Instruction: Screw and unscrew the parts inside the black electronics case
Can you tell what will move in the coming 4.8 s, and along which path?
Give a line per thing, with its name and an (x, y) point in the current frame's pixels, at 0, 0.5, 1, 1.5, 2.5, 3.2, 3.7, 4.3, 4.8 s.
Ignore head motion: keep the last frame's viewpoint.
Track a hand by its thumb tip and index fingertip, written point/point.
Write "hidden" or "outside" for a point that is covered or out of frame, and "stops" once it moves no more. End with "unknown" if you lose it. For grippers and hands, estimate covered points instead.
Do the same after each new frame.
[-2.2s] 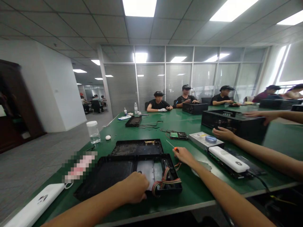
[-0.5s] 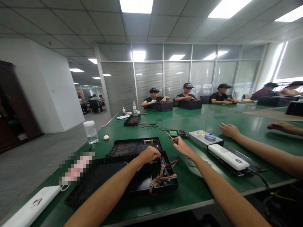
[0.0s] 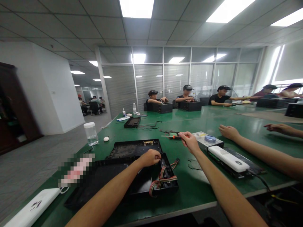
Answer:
orange-handled screwdriver: (172, 137) (169, 148) (167, 149) (163, 150) (181, 136) (168, 206) (173, 189) (160, 148) (173, 147)
black case half with ribbon cable: (127, 179) (127, 179) (127, 179) (127, 179) (127, 179) (125, 178) (130, 177) (130, 149) (130, 150)
black case half with small gold board: (135, 149) (135, 149) (135, 149) (135, 149) (135, 149) (133, 148) (134, 145) (130, 170) (131, 178)
left hand: (159, 160)/(161, 160) (159, 161)/(161, 160) (158, 161)/(161, 161) (158, 161)/(160, 162) (158, 159)/(160, 159) (144, 155)/(143, 156) (143, 153)/(142, 151) (141, 189)/(141, 188) (151, 175)/(147, 169)
right hand: (182, 134)/(182, 135) (177, 137)/(173, 138) (173, 140)/(170, 140) (158, 142)/(165, 140) (187, 138)/(187, 140) (176, 199)/(170, 191) (179, 191)/(177, 192) (167, 158)/(161, 153) (171, 150)/(172, 154)

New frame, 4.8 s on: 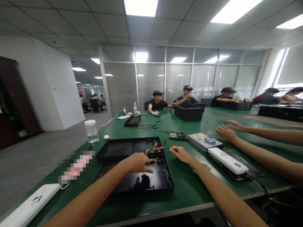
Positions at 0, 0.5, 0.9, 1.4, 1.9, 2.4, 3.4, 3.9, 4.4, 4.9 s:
orange-handled screwdriver: (173, 148) (171, 147) (172, 147) (172, 146) (172, 144) (184, 142) (173, 150) (172, 151) (163, 153) (162, 150)
left hand: (150, 174)/(147, 168) (153, 162)/(154, 154) (166, 169)/(166, 170) (162, 162)/(165, 160) (165, 162)/(165, 164) (165, 164)/(165, 165) (163, 163)/(165, 160) stops
right hand: (171, 150)/(172, 154) (170, 150)/(170, 152) (170, 150)/(170, 151) (170, 149)/(170, 152) (172, 148)/(173, 148) (183, 138)/(180, 138) (179, 141)/(177, 141) (178, 141)/(176, 142) (160, 146)/(166, 145) (159, 146)/(163, 144)

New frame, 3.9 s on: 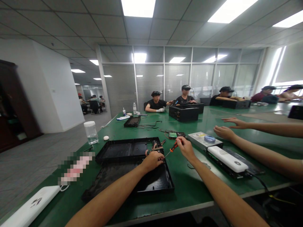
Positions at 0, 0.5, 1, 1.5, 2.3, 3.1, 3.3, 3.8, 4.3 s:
orange-handled screwdriver: (172, 150) (163, 152) (161, 149) (186, 134) (172, 208) (176, 156) (177, 149) (166, 150) (169, 149)
black case half with ribbon cable: (130, 149) (130, 149) (130, 149) (130, 149) (128, 151) (129, 170) (127, 176) (128, 179) (128, 179)
black case half with small gold board: (131, 177) (131, 177) (131, 177) (131, 177) (132, 184) (138, 144) (136, 148) stops
left hand: (163, 163)/(164, 160) (162, 163)/(163, 161) (161, 163)/(163, 159) (163, 167)/(165, 167) (138, 160)/(139, 157) (143, 190)/(145, 185) (140, 200)/(143, 195) (144, 166)/(144, 161) (148, 158)/(148, 159)
right hand: (177, 141)/(175, 141) (159, 146)/(165, 144) (158, 145)/(162, 143) (192, 136)/(191, 139) (181, 205)/(175, 204) (169, 156)/(164, 151) (181, 151)/(177, 147) (167, 154)/(168, 154) (172, 151)/(173, 152)

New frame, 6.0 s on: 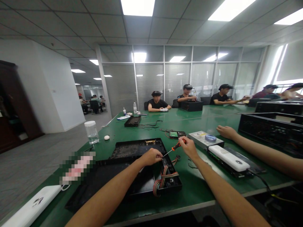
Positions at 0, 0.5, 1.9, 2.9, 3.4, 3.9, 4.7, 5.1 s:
orange-handled screwdriver: (173, 149) (165, 149) (177, 132) (176, 191) (172, 182) (172, 163) (172, 144) (173, 144)
black case half with ribbon cable: (129, 178) (129, 178) (129, 178) (131, 180) (130, 174) (132, 148) (129, 148) (129, 148)
black case half with small gold board: (138, 148) (138, 148) (138, 148) (139, 148) (137, 140) (133, 167) (128, 174) (128, 174)
left hand: (162, 160)/(163, 160) (161, 160)/(163, 161) (154, 163)/(155, 163) (145, 156)/(143, 156) (143, 151)/(142, 149) (137, 189)/(134, 188) (160, 164)/(162, 160) (162, 162)/(162, 162)
right hand: (180, 140)/(179, 143) (166, 142)/(170, 141) (178, 138)/(178, 138) (181, 197)/(178, 192) (177, 185)/(175, 180) (166, 156)/(162, 154) (173, 148)/(175, 150) (173, 148)/(175, 150)

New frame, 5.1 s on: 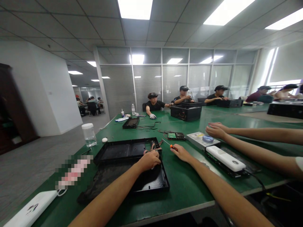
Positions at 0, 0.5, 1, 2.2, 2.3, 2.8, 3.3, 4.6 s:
orange-handled screwdriver: (171, 146) (173, 143) (173, 137) (167, 150) (162, 147) (161, 150) (183, 138) (177, 138)
right hand: (171, 149)/(173, 152) (174, 146)/(176, 150) (179, 141)/(178, 139) (168, 143)/(171, 145) (162, 142)/(164, 142) (158, 142)/(165, 143) (189, 137)/(188, 140) (178, 141)/(178, 141)

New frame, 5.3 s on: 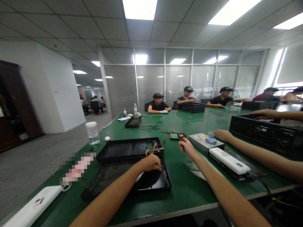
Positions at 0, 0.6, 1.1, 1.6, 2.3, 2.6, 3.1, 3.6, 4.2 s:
orange-handled screwdriver: (181, 136) (171, 202) (169, 187) (169, 168) (168, 150) (168, 150) (167, 150) (169, 147) (173, 146)
black case half with ribbon cable: (131, 150) (130, 150) (131, 147) (133, 158) (131, 176) stops
black case half with small gold board: (130, 177) (130, 179) (132, 174) (135, 163) (139, 147) stops
left hand: (162, 171)/(161, 171) (154, 156)/(154, 149) (137, 156)/(139, 153) (138, 177)/(141, 174) (147, 161)/(147, 153) (142, 157)/(142, 156) (148, 170)/(151, 162) (155, 159)/(155, 161) (161, 161)/(161, 162)
right hand: (178, 142)/(181, 143) (178, 202)/(172, 199) (175, 188)/(172, 188) (171, 154)/(168, 150) (168, 152)/(170, 156) (167, 152)/(169, 156) (166, 153)/(168, 156) (168, 149)/(170, 154) (171, 146)/(173, 152)

